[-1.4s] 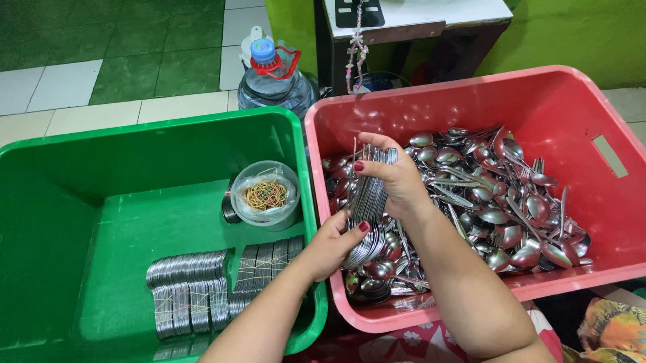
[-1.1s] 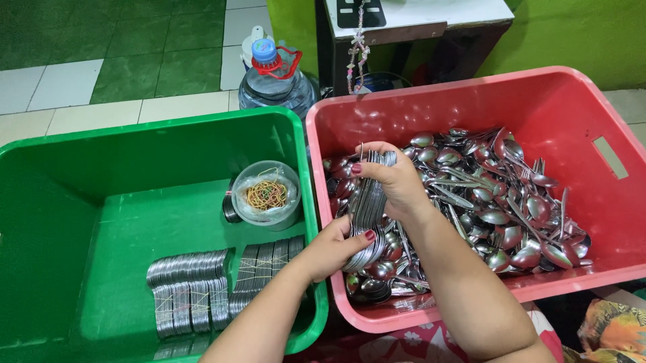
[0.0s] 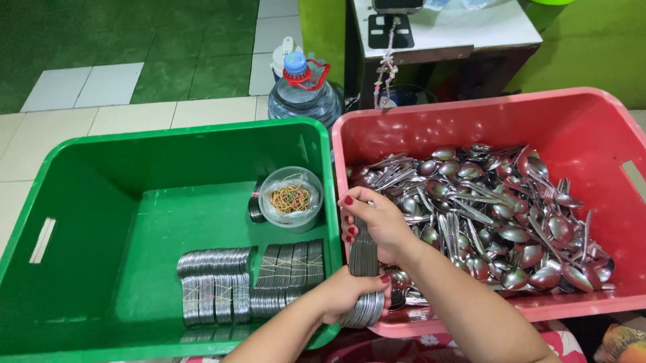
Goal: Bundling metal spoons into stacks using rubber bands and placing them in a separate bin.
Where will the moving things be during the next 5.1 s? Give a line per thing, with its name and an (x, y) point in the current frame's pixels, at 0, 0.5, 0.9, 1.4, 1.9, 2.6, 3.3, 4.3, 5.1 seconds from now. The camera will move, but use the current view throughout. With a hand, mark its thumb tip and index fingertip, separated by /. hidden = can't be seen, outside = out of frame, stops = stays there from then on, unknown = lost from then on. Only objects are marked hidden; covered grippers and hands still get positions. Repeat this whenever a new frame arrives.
stack of metal spoons: (363, 262) (288, 229) (235, 214) (246, 208) (250, 203) (316, 230) (284, 221) (358, 279) (360, 291)
yellow rubber band: hidden hidden hidden hidden hidden (344, 175) (311, 223) (347, 245) (351, 255)
left hand: (384, 283)/(387, 288) (316, 240)/(320, 247) (260, 208)/(271, 224) (270, 202)/(278, 214) (272, 198)/(280, 205) (336, 244)/(343, 254) (266, 200)/(309, 229) (367, 295)/(355, 323) (366, 307)/(354, 338)
right hand: (349, 200)/(344, 200) (355, 318)/(361, 337) unknown

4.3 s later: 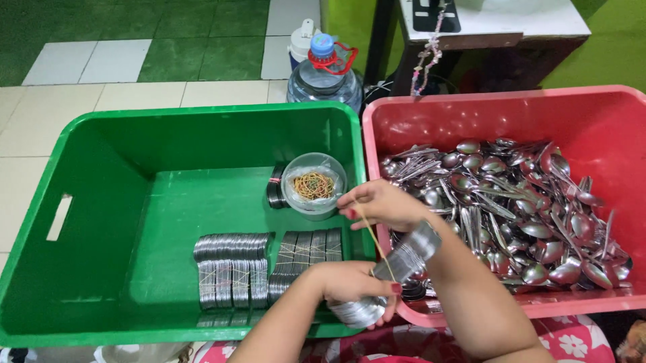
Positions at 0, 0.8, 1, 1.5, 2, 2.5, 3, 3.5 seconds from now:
stack of metal spoons: (389, 272) (390, 284) (360, 235) (370, 267) (344, 232) (353, 247) (362, 246) (331, 230)
yellow rubber band: (373, 238) (381, 248) (361, 222) (383, 235) (343, 220) (362, 218) (371, 223) (339, 209)
left hand: (398, 289)/(384, 315) (397, 300)/(383, 329) (378, 264)/(381, 273) (375, 295)/(374, 309) (367, 247)/(370, 252) (363, 264)/(363, 279) (371, 266)/(375, 277) (322, 257)/(338, 236)
right hand: (353, 213)/(343, 204) (357, 227)/(339, 219) (368, 179)/(354, 179) (384, 240)/(360, 222) (390, 149)/(339, 189) (416, 179)/(364, 199) (383, 177)/(377, 208) (344, 196)/(346, 167)

